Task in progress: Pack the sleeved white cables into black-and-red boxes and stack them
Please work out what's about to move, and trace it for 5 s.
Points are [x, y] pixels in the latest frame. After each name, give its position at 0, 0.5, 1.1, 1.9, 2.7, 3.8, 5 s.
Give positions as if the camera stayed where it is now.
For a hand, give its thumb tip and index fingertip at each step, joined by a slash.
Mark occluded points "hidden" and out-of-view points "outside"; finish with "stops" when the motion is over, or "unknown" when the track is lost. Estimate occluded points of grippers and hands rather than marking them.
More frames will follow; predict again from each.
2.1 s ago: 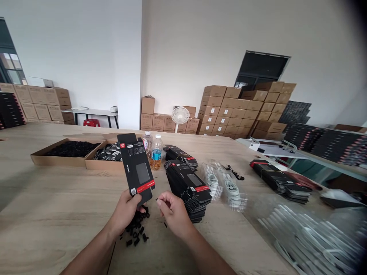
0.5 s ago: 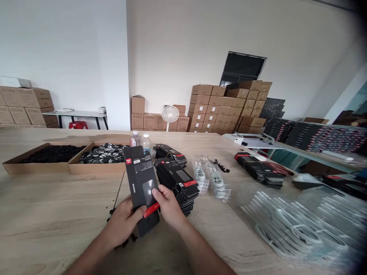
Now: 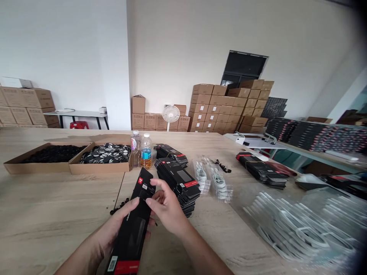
black-and-red box: [134, 225] [127, 226] [136, 220] [138, 230] [142, 237] [151, 225] [141, 199]
left hand: [137, 196]/[149, 208] [131, 194]/[152, 214] [135, 189]/[136, 195] [140, 195]/[143, 189] [144, 208]/[146, 191] [136, 192]/[132, 192] [114, 215]/[129, 188]
right hand: [148, 199]/[150, 183] [157, 194]/[150, 200] [140, 208]/[134, 207] [155, 186]/[151, 191] [151, 198]/[153, 199] [173, 177]/[168, 175] [180, 188]/[180, 189]

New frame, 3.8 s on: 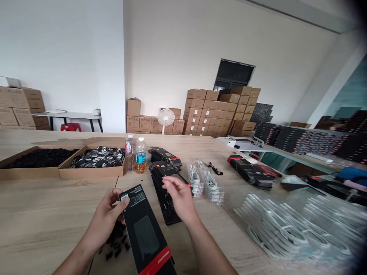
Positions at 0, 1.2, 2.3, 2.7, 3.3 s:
black-and-red box: [144, 231] [133, 205] [131, 191] [152, 204] [168, 232]
sleeved white cable: hidden [174, 180] [135, 188] [152, 203] [168, 233]
left hand: [129, 197]/[126, 197] [106, 222]/[123, 193] [112, 210]/[118, 185] [150, 226]/[140, 192] [154, 217]/[166, 209]
right hand: [166, 181]/[162, 179] [174, 192]/[174, 193] [160, 194]/[143, 169] [162, 199]/[176, 171] [184, 219]/[176, 208]

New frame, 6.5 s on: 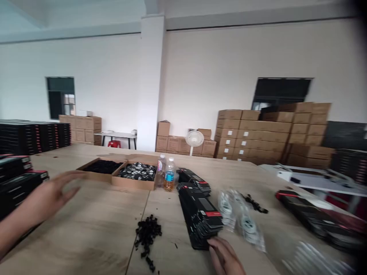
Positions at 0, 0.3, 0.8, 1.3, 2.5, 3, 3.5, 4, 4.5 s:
black-and-red box: [201, 204] [198, 204] [138, 188] [148, 186] [166, 195] [161, 199] [155, 226] [162, 249] [176, 247]
left hand: [83, 186]/[85, 175] [173, 211]/[173, 223] [154, 196]/[159, 198] [156, 212]/[157, 210] [168, 212]/[168, 227] [170, 213]/[175, 225] [156, 201]/[167, 209] [169, 218]/[176, 232] [173, 223]/[182, 244]
right hand: [211, 243]/[208, 235] [203, 219]/[203, 207] [172, 212]/[166, 203] [168, 237]/[161, 233] [172, 223]/[169, 229] [177, 213]/[176, 213] [170, 216]/[172, 222] [191, 205]/[188, 204] [182, 212]/[179, 213]

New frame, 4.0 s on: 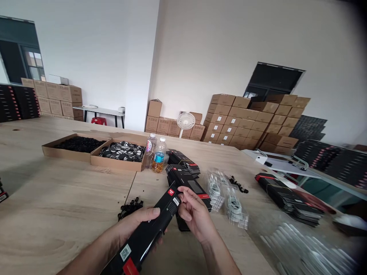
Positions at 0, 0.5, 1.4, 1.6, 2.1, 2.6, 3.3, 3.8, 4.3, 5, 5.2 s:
black-and-red box: [148, 233] [164, 230] [153, 228] [151, 233] [153, 238] [156, 242] [152, 236] [171, 233] [175, 251] [152, 190] [149, 189]
sleeved white cable: hidden hidden hidden hidden hidden hidden hidden [217, 186] [219, 189] [198, 185] [187, 192]
left hand: [159, 206]/[166, 218] [164, 211]/[172, 231] [155, 195]/[153, 185] [156, 196]/[156, 199] [159, 206]/[160, 212] [162, 212]/[163, 199] [156, 200]/[157, 199] [156, 197]/[150, 201] [160, 258]/[183, 234] [134, 201]/[143, 181] [132, 200]/[139, 179]
right hand: [185, 190]/[180, 188] [174, 198]/[170, 198] [163, 201]/[165, 187] [165, 199]/[163, 205] [166, 203]/[168, 204] [167, 205]/[170, 211] [168, 208]/[159, 199] [199, 190]/[193, 187] [229, 203]/[224, 198] [198, 194]/[199, 197] [194, 191]/[188, 182]

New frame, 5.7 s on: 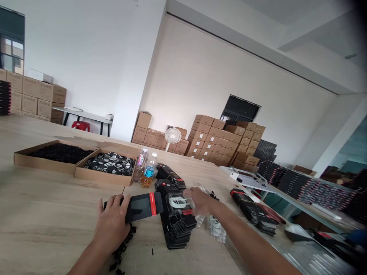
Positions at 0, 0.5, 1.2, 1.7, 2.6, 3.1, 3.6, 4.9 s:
black-and-red box: [138, 207] [142, 212] [150, 227] [152, 226] [164, 237] [167, 250] [176, 265] [57, 218]
sleeved white cable: [178, 202] [169, 205] [170, 215] [172, 214] [164, 235] [169, 247] [180, 265] hidden
left hand: [118, 222]/[130, 197] [125, 225]/[136, 201] [136, 246]/[144, 215] [139, 245]/[146, 214] [154, 226]/[153, 201] [158, 227]/[163, 227] [170, 232]/[177, 237] [13, 270]/[43, 208]
right hand: [196, 216]/[184, 199] [191, 213]/[177, 190] [186, 228]/[169, 208] [194, 218]/[188, 199] [178, 222]/[180, 209] [185, 233]/[182, 231] [181, 235]/[182, 237] unknown

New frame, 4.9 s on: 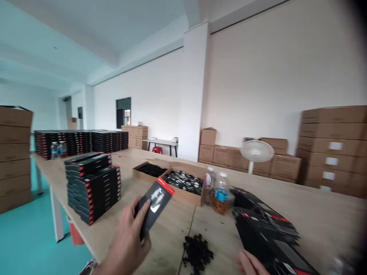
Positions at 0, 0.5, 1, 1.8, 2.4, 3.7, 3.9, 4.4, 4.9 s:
black-and-red box: [154, 206] [97, 168] [98, 170] hidden hidden hidden hidden hidden hidden
black-and-red box: [272, 246] [272, 246] [272, 246] [202, 204] [200, 196] [207, 201] [212, 204] stops
left hand: [139, 231]/[148, 200] [96, 175]/[102, 167] [118, 180]/[123, 171] [215, 227]/[222, 232] [204, 231]/[204, 228] [214, 237]/[212, 229] [215, 241]/[214, 232] [211, 242]/[209, 232] [211, 241]/[209, 232]

